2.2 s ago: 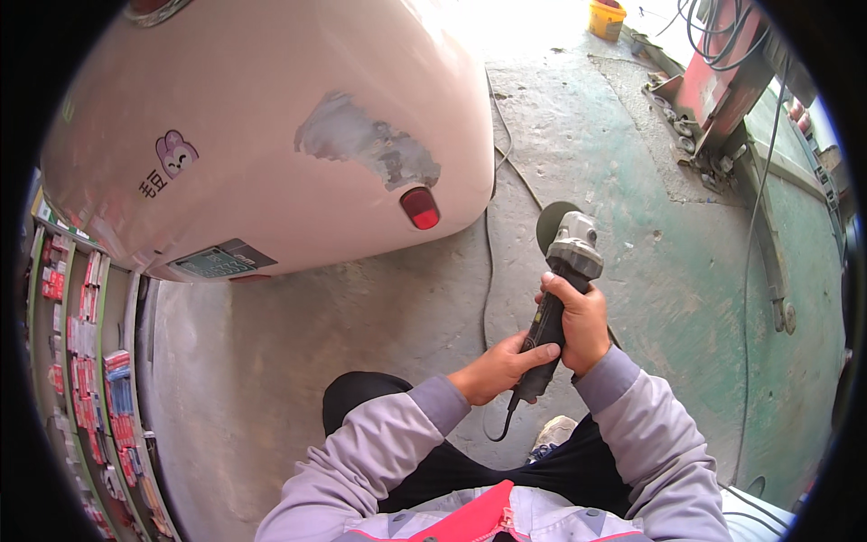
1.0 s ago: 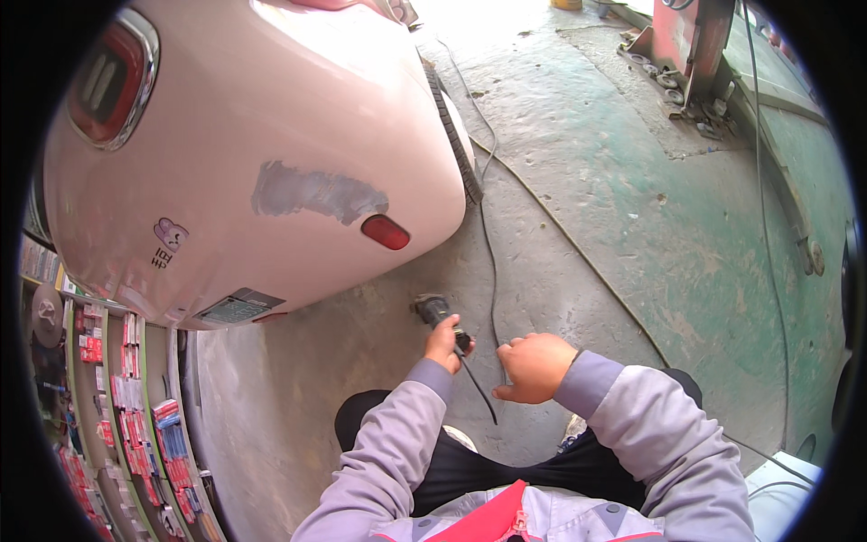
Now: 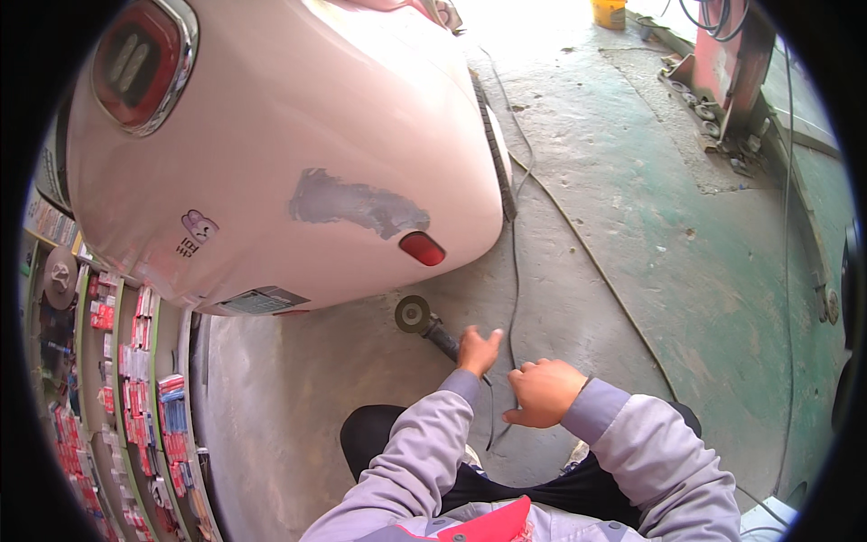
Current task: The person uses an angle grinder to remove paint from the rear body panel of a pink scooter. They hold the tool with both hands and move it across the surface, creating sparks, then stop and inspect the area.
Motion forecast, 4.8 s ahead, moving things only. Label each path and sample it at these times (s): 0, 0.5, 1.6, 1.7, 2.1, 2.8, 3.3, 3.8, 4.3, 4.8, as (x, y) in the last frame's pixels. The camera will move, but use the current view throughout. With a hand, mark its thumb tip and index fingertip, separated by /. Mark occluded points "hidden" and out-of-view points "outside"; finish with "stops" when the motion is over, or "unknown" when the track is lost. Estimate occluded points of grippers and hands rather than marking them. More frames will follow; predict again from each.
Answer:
left hand: (496, 332)/(478, 333) (449, 301)/(431, 258) (475, 325)/(456, 256) (473, 322)/(453, 254) (442, 293)/(400, 226) (412, 282)/(364, 224) (322, 264)/(353, 239) (308, 264)/(366, 248) (326, 243)/(379, 235) (419, 271)/(437, 276)

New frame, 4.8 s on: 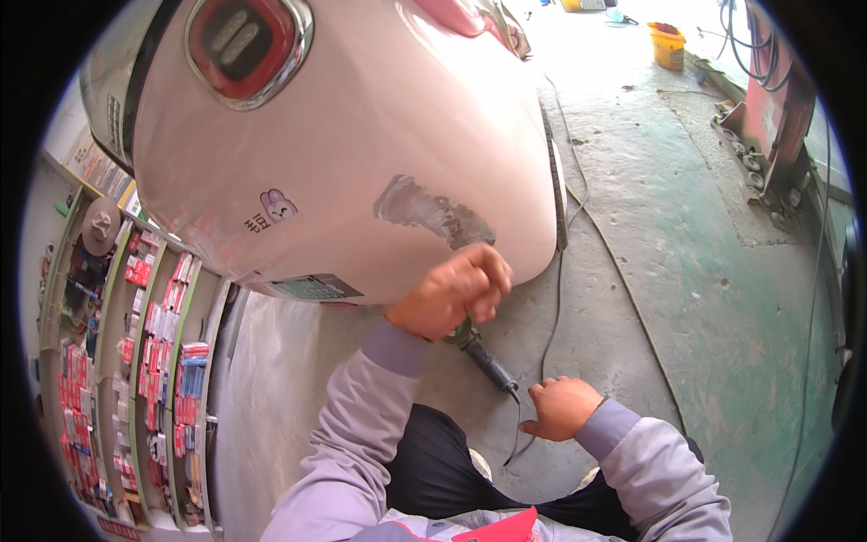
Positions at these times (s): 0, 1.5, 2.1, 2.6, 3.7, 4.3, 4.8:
corded angle grinder: (480, 354) (480, 354) (480, 354) (480, 354) (471, 335) (477, 314) (484, 326)
left hand: (483, 282)/(496, 289) (533, 348)/(518, 341) (529, 397)/(510, 391) (516, 452)/(500, 448) (489, 363)/(471, 366) (495, 352)/(471, 333) (576, 399)/(588, 413)
right hand: (525, 429)/(542, 402) (533, 430)/(553, 409) (524, 447)/(551, 437) (526, 446)/(549, 435) (529, 436)/(549, 419) (498, 441)/(511, 424) (582, 404)/(575, 406)

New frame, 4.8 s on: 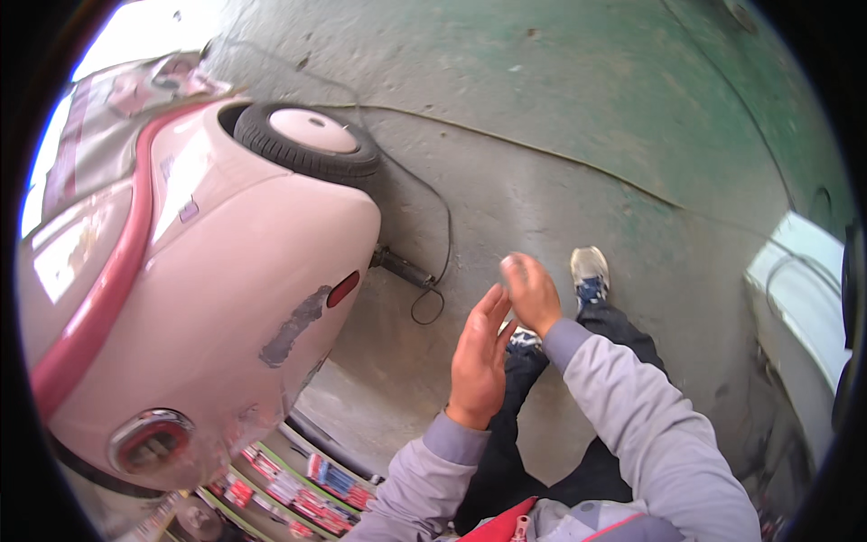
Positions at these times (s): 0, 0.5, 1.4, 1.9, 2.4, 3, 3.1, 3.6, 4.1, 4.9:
left hand: (470, 321)/(499, 293) (484, 432)/(533, 419) outside outside outside outside outside outside outside/(738, 541) outside
right hand: (494, 280)/(497, 274) (491, 465)/(502, 415) (557, 521)/(544, 512) (524, 508)/(525, 499) outside/(583, 541) (623, 535)/(622, 529) outside/(638, 539) (644, 525)/(642, 521) (674, 526)/(673, 523) (672, 536)/(671, 533)

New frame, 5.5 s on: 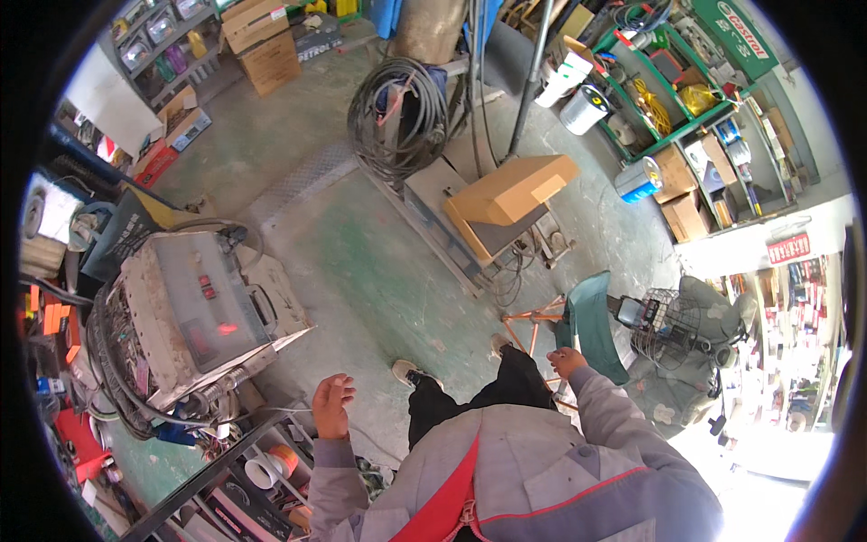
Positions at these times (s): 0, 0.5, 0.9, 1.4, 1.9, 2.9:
white wheeled welding machine: (199, 318) (199, 318) (199, 318) (199, 318) (198, 297) (214, 305)
left hand: (338, 380)/(344, 377) (326, 413)/(331, 407) (361, 468)/(360, 458) (438, 483)/(439, 474) (475, 435)/(473, 427) (526, 443)/(525, 433)
right hand: (546, 357)/(549, 360) (502, 294)/(507, 296) (387, 264)/(391, 249) (309, 312)/(296, 293) (300, 307)/(282, 296) (327, 313)/(315, 299)

